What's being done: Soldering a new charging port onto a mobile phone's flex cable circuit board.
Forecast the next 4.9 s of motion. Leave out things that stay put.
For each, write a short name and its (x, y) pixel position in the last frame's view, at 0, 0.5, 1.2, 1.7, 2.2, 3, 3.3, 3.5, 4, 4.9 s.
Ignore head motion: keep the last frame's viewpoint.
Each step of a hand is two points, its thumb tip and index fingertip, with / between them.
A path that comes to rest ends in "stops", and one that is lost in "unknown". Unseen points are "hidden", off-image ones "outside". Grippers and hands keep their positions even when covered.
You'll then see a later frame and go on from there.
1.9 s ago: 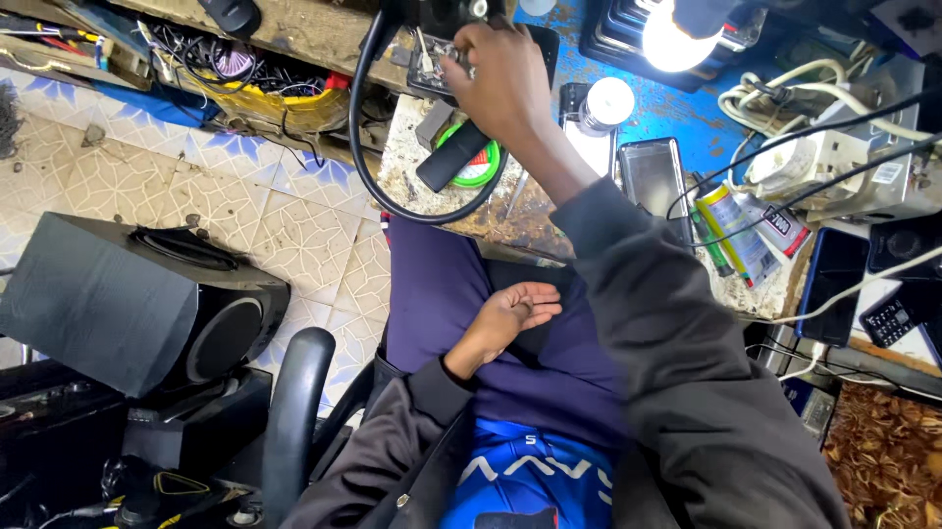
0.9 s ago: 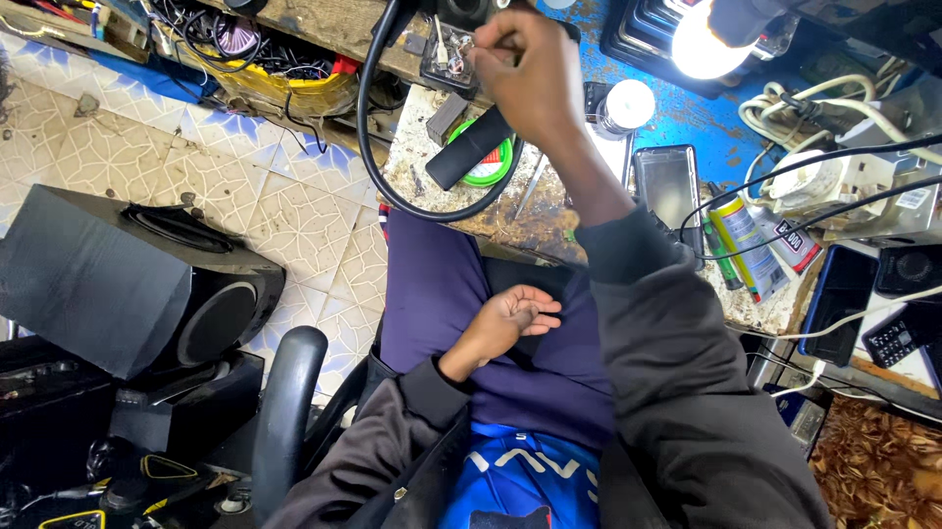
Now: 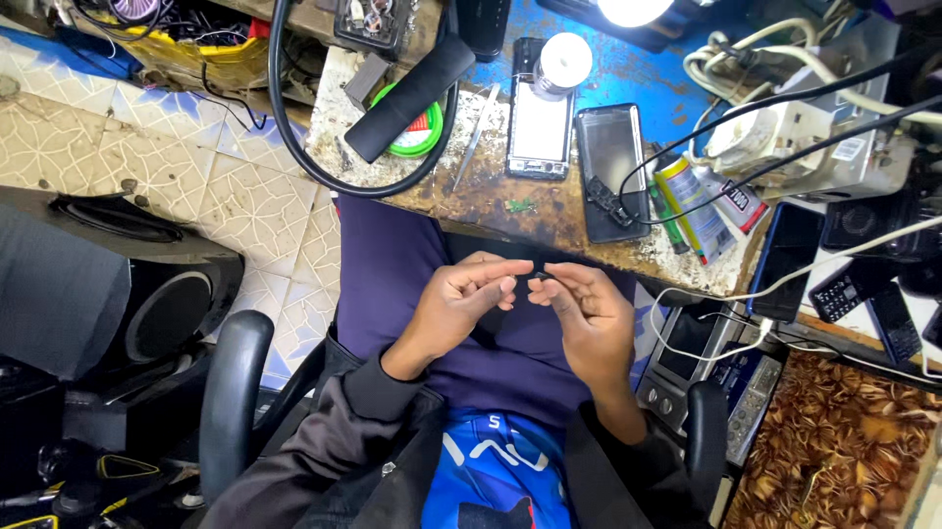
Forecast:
left hand: (511, 284)/(525, 262) (521, 296)/(524, 280) (516, 293)/(523, 275) (517, 287)/(522, 271) (518, 285)/(520, 269) (524, 288)/(527, 274) (525, 287)/(529, 275) (527, 290)/(530, 278) (525, 292)/(526, 283) (418, 129)/(368, 78)
right hand: (548, 286)/(548, 268) (546, 294)/(541, 276) (545, 292)/(544, 274) (545, 287)/(548, 275) (540, 285)/(547, 274) (546, 290)/(554, 278) (544, 288)/(550, 277) (541, 292)/(547, 281) (541, 293)/(540, 286) (544, 285)/(548, 276)

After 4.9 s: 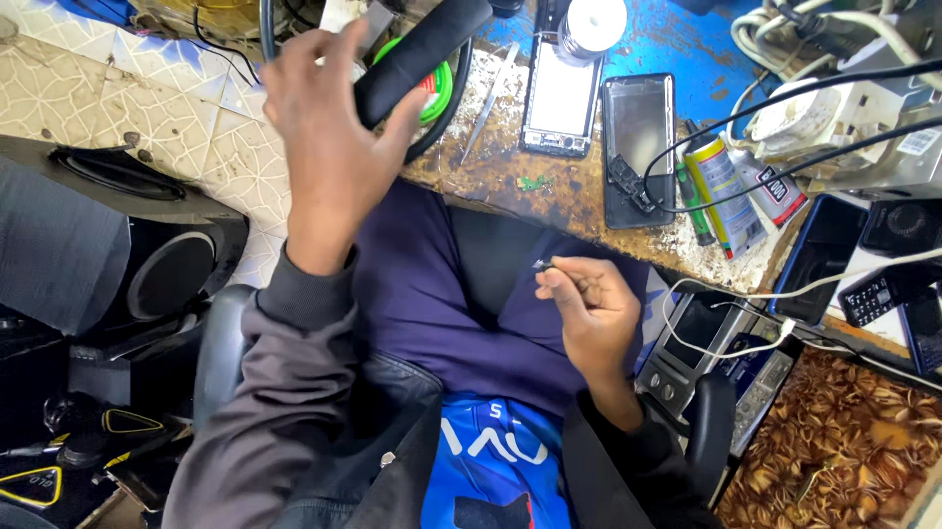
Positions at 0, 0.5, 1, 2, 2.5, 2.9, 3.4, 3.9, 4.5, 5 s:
small black connector plug with metal charging port: (542, 266) (536, 262) (543, 265) hidden hidden hidden hidden hidden hidden (481, 295)
black hot air gun handle with hose: (422, 56) outside outside (447, 38) stops
jar of yellow flux paste: (422, 96) (422, 96) (422, 96) (382, 85) (502, 267) (496, 274) (504, 276) (500, 266) (467, 267) (480, 268)
green jar lid: (419, 87) (419, 87) (419, 87) (360, 100) (485, 262) (471, 276) (397, 211) (367, 113) stops
left hand: (422, 94)/(366, 31) (473, 18)/outside outside (411, 125)/(320, 59) (496, 310)/(514, 217) (501, 292)/(494, 217) (351, 187)/(432, 176) (340, 124)/(304, 88) (439, 221)/(490, 251) (454, 228)/(495, 265)
right hand: (552, 274)/(558, 264) (544, 274)/(550, 262) (555, 273)/(556, 267) (546, 257)/(531, 240) (490, 305)/(514, 223) (473, 309)/(502, 242) (489, 325)/(519, 232) (472, 308)/(517, 231) (554, 281)/(541, 239) (493, 298)/(492, 283)

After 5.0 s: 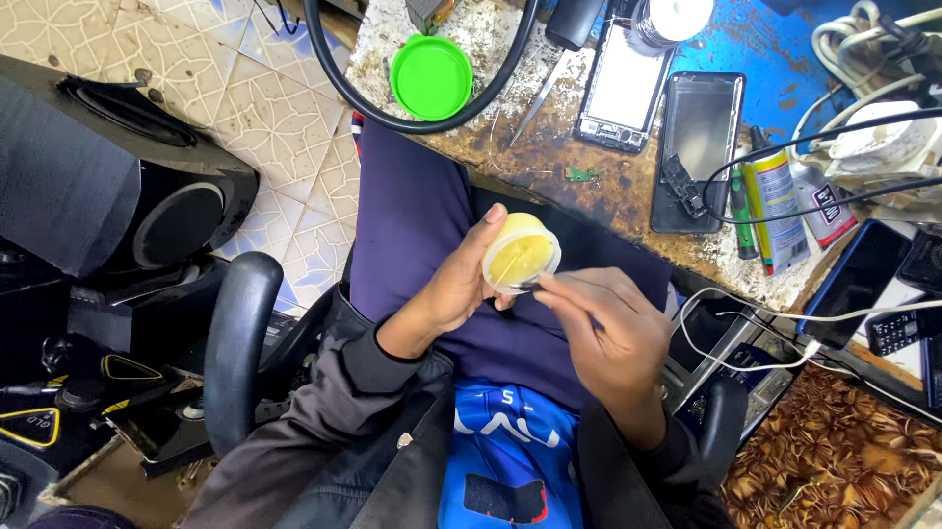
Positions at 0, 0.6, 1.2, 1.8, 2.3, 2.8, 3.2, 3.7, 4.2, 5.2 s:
left hand: (502, 210)/(536, 253) (516, 212)/(538, 261) stops
right hand: (542, 290)/(544, 274) (537, 280)/(534, 271) (537, 279)/(530, 271) (535, 281)/(527, 271) (534, 278)/(526, 270) (536, 279)/(527, 271) (536, 278)/(524, 271) (538, 279)/(534, 269) (538, 277)/(530, 269) (537, 279)/(527, 273)

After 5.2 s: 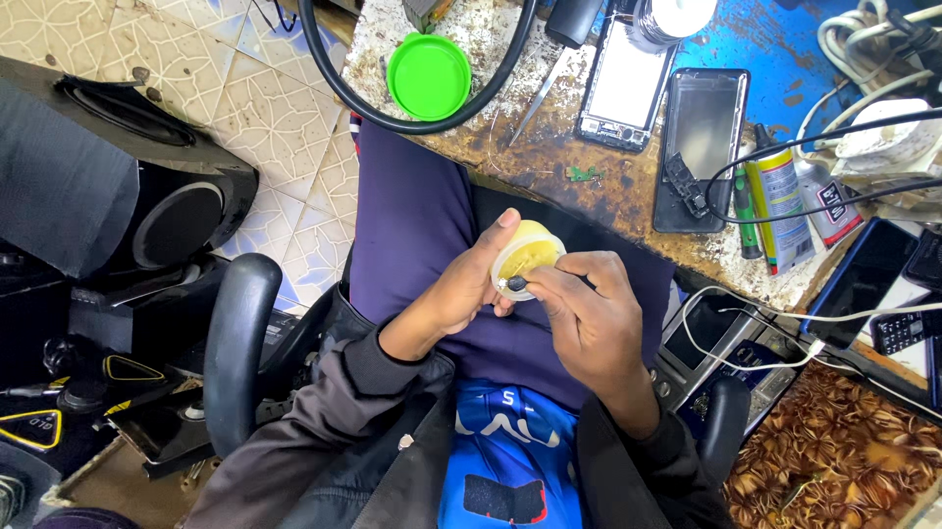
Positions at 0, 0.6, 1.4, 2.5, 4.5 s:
small black connector plug with metal charging port: (517, 284) (570, 264) (567, 288) (505, 231) (510, 251)
jar of yellow flux paste: (527, 260) (527, 246) (415, 73) (422, 89) (422, 89)
left hand: (523, 210)/(540, 268) (493, 216)/(540, 229) (464, 99)/(386, 25) (500, 248)/(498, 234) (508, 263)/(499, 257)
right hand: (538, 281)/(529, 275) (590, 271)/(577, 259) (589, 298)/(569, 285) (555, 205)/(570, 181) unknown

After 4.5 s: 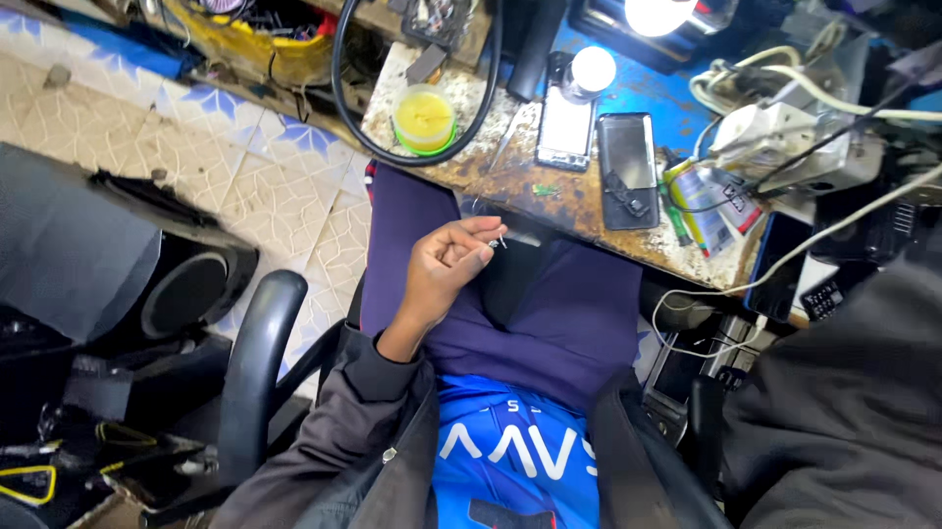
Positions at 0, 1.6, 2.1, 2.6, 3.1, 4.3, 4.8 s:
small black connector plug with metal charging port: (495, 242) (508, 271) (501, 264) (502, 276) stops
soldering iron: hidden (593, 279) (679, 305) (691, 307) (681, 285) (652, 317) (650, 317)
thin solder wire: (477, 204) (481, 214) (480, 212) (488, 221) (497, 228) stops
left hand: (493, 251)/(486, 249) (509, 279)/(500, 269) (500, 271)/(487, 275) (500, 284)/(484, 284) stops

